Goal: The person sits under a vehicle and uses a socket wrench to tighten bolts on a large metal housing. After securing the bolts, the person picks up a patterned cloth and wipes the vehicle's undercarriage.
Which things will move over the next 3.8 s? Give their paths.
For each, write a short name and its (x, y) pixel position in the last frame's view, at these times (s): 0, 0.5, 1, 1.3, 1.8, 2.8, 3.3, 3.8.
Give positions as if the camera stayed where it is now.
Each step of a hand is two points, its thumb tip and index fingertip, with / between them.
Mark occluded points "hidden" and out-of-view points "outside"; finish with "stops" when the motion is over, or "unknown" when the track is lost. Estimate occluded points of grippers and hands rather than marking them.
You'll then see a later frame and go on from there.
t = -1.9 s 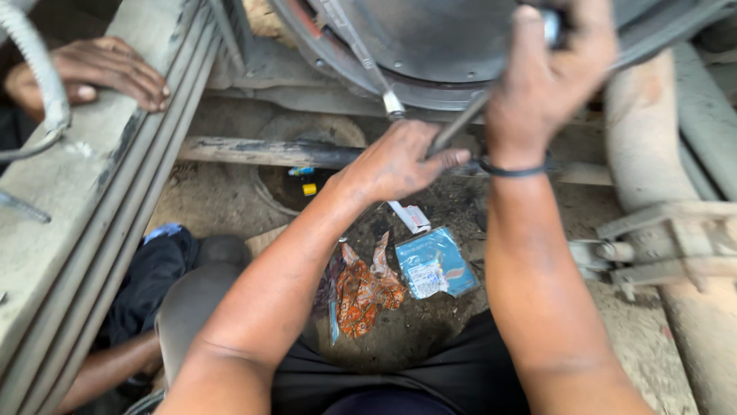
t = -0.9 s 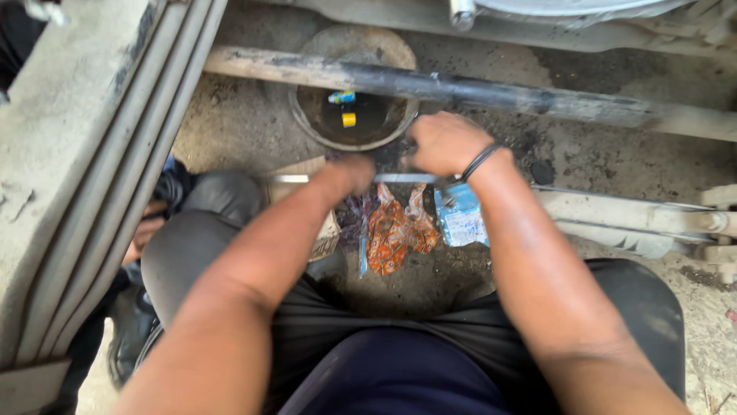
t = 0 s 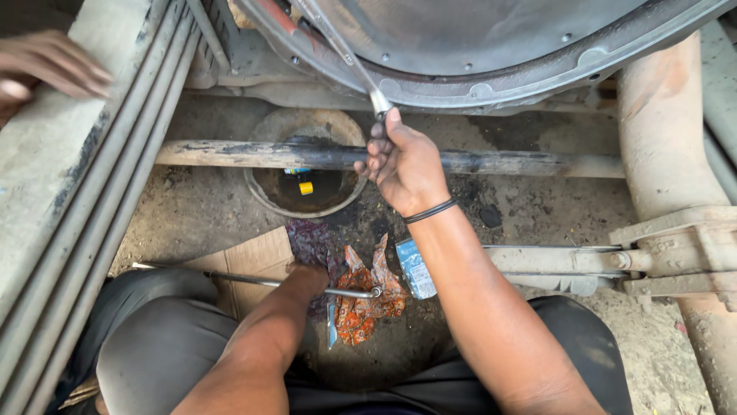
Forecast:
long L-shaped socket wrench: (267, 282) (284, 261) (387, 188) (382, 144) (394, 153) (390, 115) (398, 116) (396, 124)
left hand: (320, 293)/(317, 285) (337, 262)/(331, 257) (378, 191)/(373, 198) (381, 149)/(371, 159) (370, 216)/(357, 183) (319, 205)/(311, 204) (320, 206)/(313, 206) (326, 211)/(323, 205)
right hand: (398, 110)/(379, 133) (411, 114)/(398, 147) (607, 107)/(549, 127) (468, 89)/(442, 123) outside/(498, 19) outside outside outside

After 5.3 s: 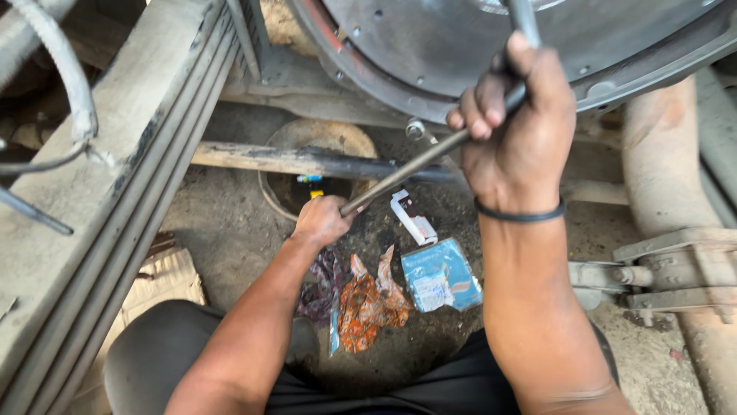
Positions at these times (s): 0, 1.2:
long L-shaped socket wrench: (417, 164) (230, 299)
left hand: (355, 213)/(348, 214) (295, 298)/(293, 290)
right hand: (530, 43)/(506, 70) (326, 243)/(334, 249)

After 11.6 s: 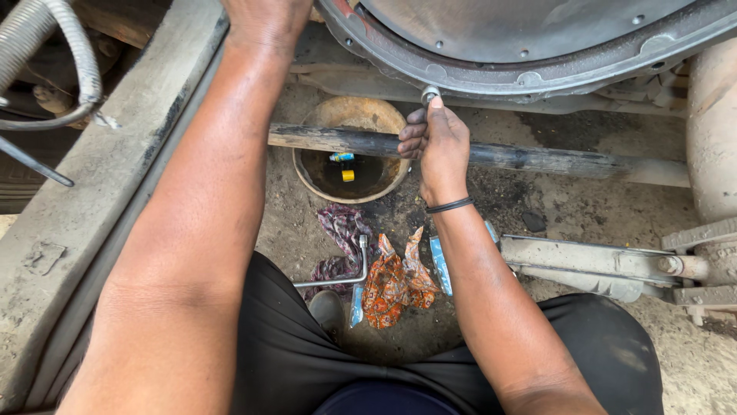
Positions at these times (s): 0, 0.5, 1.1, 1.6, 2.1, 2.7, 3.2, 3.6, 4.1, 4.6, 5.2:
right hand: (438, 100)/(415, 120) (439, 99)/(415, 119) (440, 98)/(417, 119) (434, 101)/(411, 120) (436, 97)/(411, 113) (414, 98)/(417, 123) (411, 101)/(423, 120) (419, 96)/(425, 126) (413, 98)/(425, 118) (416, 97)/(419, 123) (431, 106)/(436, 108)

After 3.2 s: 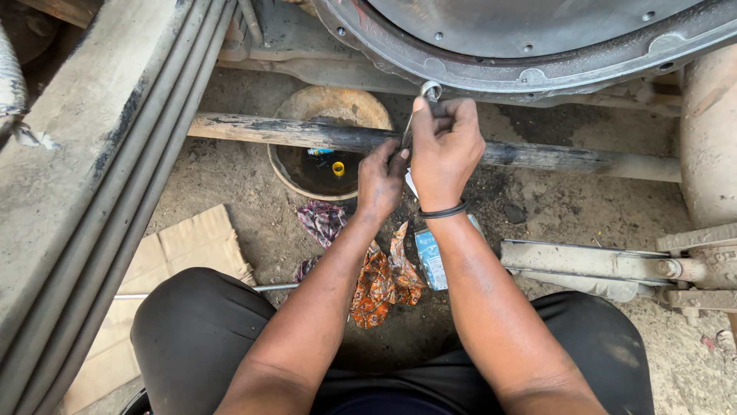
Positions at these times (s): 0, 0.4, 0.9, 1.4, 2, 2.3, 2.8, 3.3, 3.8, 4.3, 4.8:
steel ring spanner: (409, 130) (411, 131) (410, 131) (410, 131) (404, 133) (394, 135) (384, 186) (389, 236) (391, 239) stops
left hand: (405, 151)/(404, 142) (406, 153)/(404, 143) (406, 153)/(405, 143) (405, 154)/(406, 142) (397, 151)/(401, 142) (385, 147)/(387, 138) (378, 204)/(382, 197) (379, 243)/(383, 240) (379, 247)/(386, 240) (377, 248)/(387, 238) (383, 247)/(388, 244)
right hand: (423, 100)/(434, 121) (431, 95)/(435, 127) (425, 97)/(436, 119) (427, 96)/(428, 124) (442, 106)/(447, 108) (447, 119)/(444, 103) (440, 90)/(426, 114) (441, 94)/(423, 109) (444, 92)/(423, 106) (446, 90)/(426, 109) (446, 98)/(423, 114)

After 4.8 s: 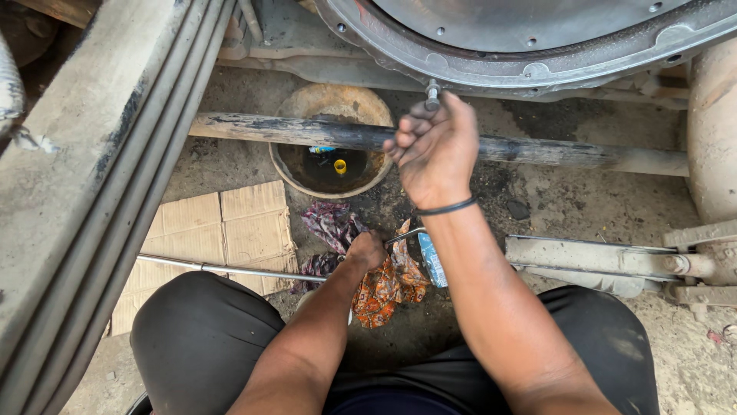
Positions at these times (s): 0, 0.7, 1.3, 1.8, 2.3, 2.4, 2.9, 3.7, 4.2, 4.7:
steel hex bolt: (433, 96) (429, 91) (429, 92) (430, 83) (429, 88) (429, 90) (429, 82) (428, 81) (427, 89) (428, 79)
left hand: (384, 244)/(389, 241) (383, 245)/(386, 241) (382, 247)/(388, 241) (382, 249)/(384, 242) (381, 250)/(384, 246) (380, 251)/(383, 248) (377, 255)/(379, 248) (382, 254)/(382, 245) (378, 250)/(384, 243) (382, 252)/(376, 249)

